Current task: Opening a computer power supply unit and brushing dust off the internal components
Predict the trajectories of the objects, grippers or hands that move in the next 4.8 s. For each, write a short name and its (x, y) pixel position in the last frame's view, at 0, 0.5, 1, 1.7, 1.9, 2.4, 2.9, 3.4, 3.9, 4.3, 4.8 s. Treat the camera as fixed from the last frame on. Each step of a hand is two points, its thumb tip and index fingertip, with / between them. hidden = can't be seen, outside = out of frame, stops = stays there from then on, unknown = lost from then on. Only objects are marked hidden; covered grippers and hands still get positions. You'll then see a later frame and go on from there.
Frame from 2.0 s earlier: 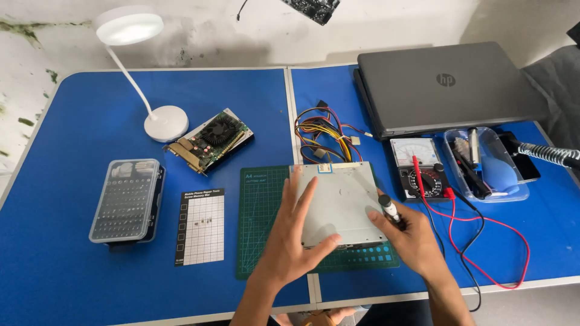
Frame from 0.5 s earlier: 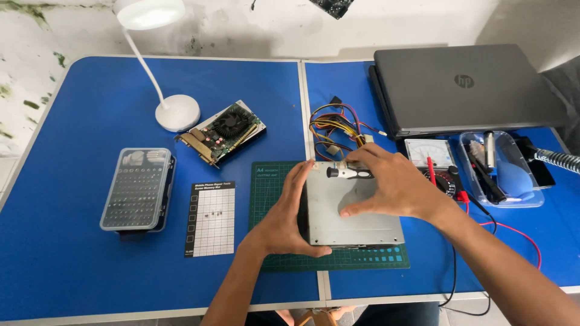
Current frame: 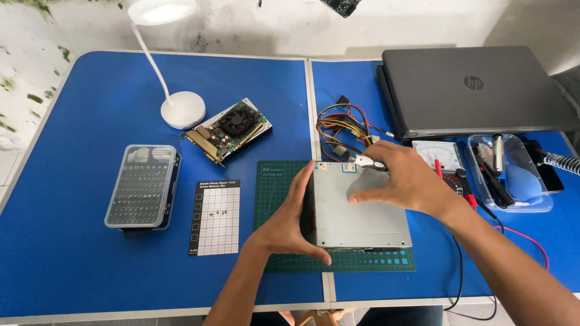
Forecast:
grey metal power supply unit with coloured cables: (359, 206) (358, 208) (359, 207) (358, 207) (359, 206) (360, 207) (362, 208) (365, 211) (364, 215) stops
black and white screwdriver: (369, 162) (338, 211) (346, 217) (388, 173) (397, 171) (410, 191) (411, 189) (418, 187) (417, 191) (423, 203) (426, 210)
left hand: (332, 267)/(316, 162) (332, 252)/(319, 167) (329, 256)/(323, 171) (335, 233)/(315, 163) (335, 229)/(311, 163) (310, 191)/(311, 173) (311, 196)/(309, 170) (321, 203)/(314, 171) (325, 203)/(316, 169) (311, 203)/(306, 166) (310, 197)/(308, 160)
right hand: (349, 201)/(359, 165) (349, 260)/(329, 174) (356, 254)/(329, 177) (366, 207)/(375, 158) (368, 205)/(386, 155) (391, 200)/(394, 222) (396, 196)/(396, 223) (405, 194)/(399, 215) (405, 198)/(402, 220) (407, 209)/(417, 230) (407, 216)/(416, 237)

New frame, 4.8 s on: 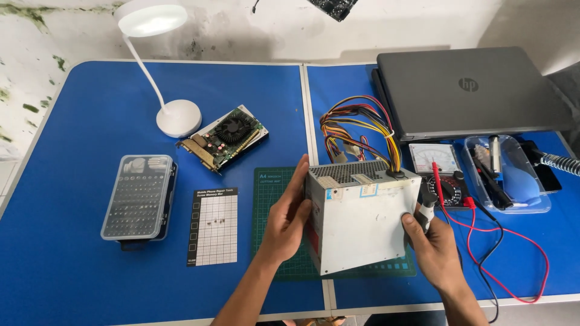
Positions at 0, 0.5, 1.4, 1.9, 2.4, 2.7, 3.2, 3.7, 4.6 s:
grey metal power supply unit with coloured cables: (361, 219) (358, 222) (334, 214) (357, 208) (360, 207) (360, 206) (369, 207) stops
black and white screwdriver: (425, 212) (425, 205) (385, 197) (391, 201) (389, 206) (398, 200) (374, 148) (357, 170) (344, 171)
left hand: (308, 202)/(306, 165) (308, 199)/(302, 162) (307, 191)/(301, 158) (335, 187)/(326, 156) (337, 187)/(330, 151) (340, 187)/(334, 151) (357, 193)/(343, 148) (357, 199)/(338, 148) (356, 200)/(340, 152)
right hand: (406, 218)/(415, 239) (406, 211)/(414, 236) (373, 210)/(357, 205) (373, 210)/(367, 210) (359, 237)/(370, 174) (373, 227)/(373, 176) (373, 160)/(359, 148) (382, 163)/(367, 157) (365, 166)/(365, 161)

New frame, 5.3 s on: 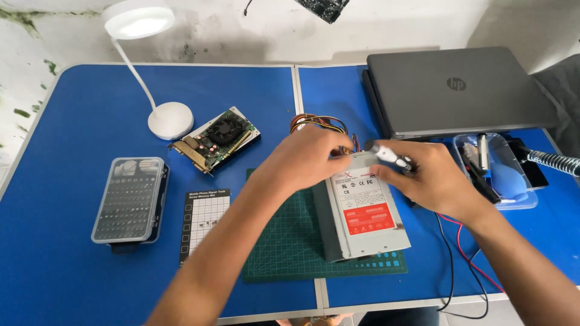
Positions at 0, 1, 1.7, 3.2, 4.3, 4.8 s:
black and white screwdriver: (391, 158) (372, 281) (385, 262) (443, 177) hidden hidden
left hand: (345, 155)/(352, 153) (364, 155)/(339, 149) (343, 193)/(344, 157) (346, 201)/(341, 150) (344, 202)/(340, 152) (343, 205)/(349, 154)
right hand: (375, 172)/(373, 151) (391, 273)/(364, 217) (374, 264)/(363, 212) (441, 191)/(431, 185) (386, 259)/(374, 238) (361, 264)/(350, 251)

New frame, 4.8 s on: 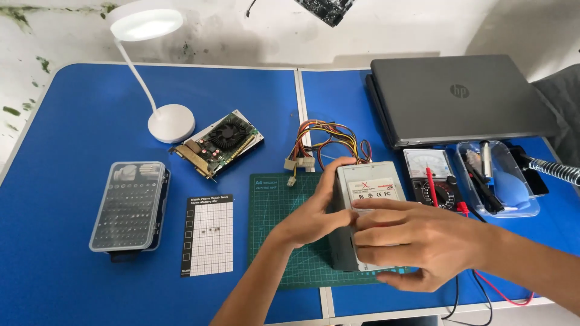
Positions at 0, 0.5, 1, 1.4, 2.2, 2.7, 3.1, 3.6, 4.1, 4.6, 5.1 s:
left hand: (353, 213)/(357, 161) (347, 211)/(353, 164) (356, 214)/(357, 168) (355, 213)/(355, 169) (362, 219)/(353, 160) (364, 221)/(351, 156) (376, 216)/(353, 155) (377, 221)/(356, 155) (371, 222)/(353, 157) (357, 160)/(373, 156) (356, 161)/(370, 162)
right hand: (373, 275)/(362, 262) (370, 275)/(363, 263) (370, 272)/(364, 255) (367, 270)/(360, 250) (370, 268)/(363, 259) (383, 164)/(375, 157) (377, 164)/(390, 171) (374, 169)/(388, 171) (375, 169)/(379, 169) (349, 296)/(358, 209) (360, 276)/(361, 219)

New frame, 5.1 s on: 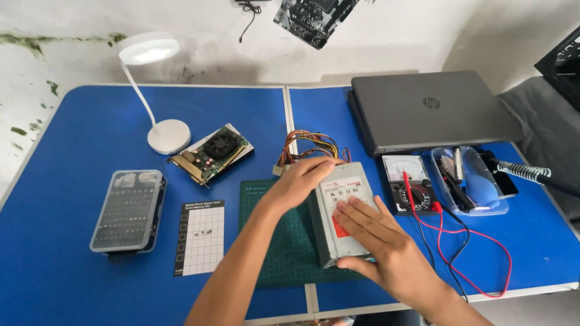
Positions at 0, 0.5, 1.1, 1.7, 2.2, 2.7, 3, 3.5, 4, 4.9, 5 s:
grey metal power supply unit with coloured cables: (346, 214) (347, 216) (351, 215) (351, 215) (351, 214) (358, 216) (356, 215) stops
left hand: (332, 164)/(347, 166) (357, 164)/(349, 182) (345, 210)/(317, 162) (339, 215)/(325, 167) (343, 218)/(321, 163) (351, 207)/(337, 168) (347, 207)/(333, 168) (338, 202)/(325, 168) (335, 206)/(328, 173) (340, 197)/(328, 174) (338, 193)/(328, 175)
right hand: (337, 266)/(336, 213) (334, 268)/(336, 215) (349, 238)/(370, 170) (361, 233)/(364, 174) (355, 219)/(359, 166) (345, 229)/(353, 163) (348, 230)/(346, 162) (345, 241)/(350, 158) (353, 249)/(343, 163) (353, 232)/(340, 163) (346, 229)/(340, 160)

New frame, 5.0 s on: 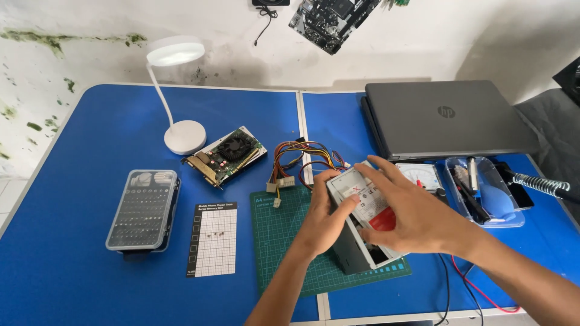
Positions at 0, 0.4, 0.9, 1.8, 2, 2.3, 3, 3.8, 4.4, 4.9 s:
grey metal power supply unit with coloured cables: (368, 218) (369, 217) (371, 220) (368, 212) (368, 211) (367, 210) (369, 213) (369, 213) (372, 212) (354, 218)
left hand: (354, 196)/(343, 179) (354, 196)/(345, 173) (358, 202)/(349, 176) (397, 269)/(383, 261) (393, 267)/(385, 258) (381, 262)/(370, 263) (382, 254)/(380, 261) (380, 259)/(376, 259) (379, 268)/(355, 257) (333, 259)/(319, 245)
right hand: (361, 233)/(356, 164) (362, 233)/(347, 167) (364, 235)/(349, 170) (382, 252)/(363, 162) (376, 256)/(364, 163) (384, 254)/(360, 164) (373, 242)/(361, 164) (385, 234)/(368, 160) (400, 260)/(372, 193) (375, 283)/(380, 185)

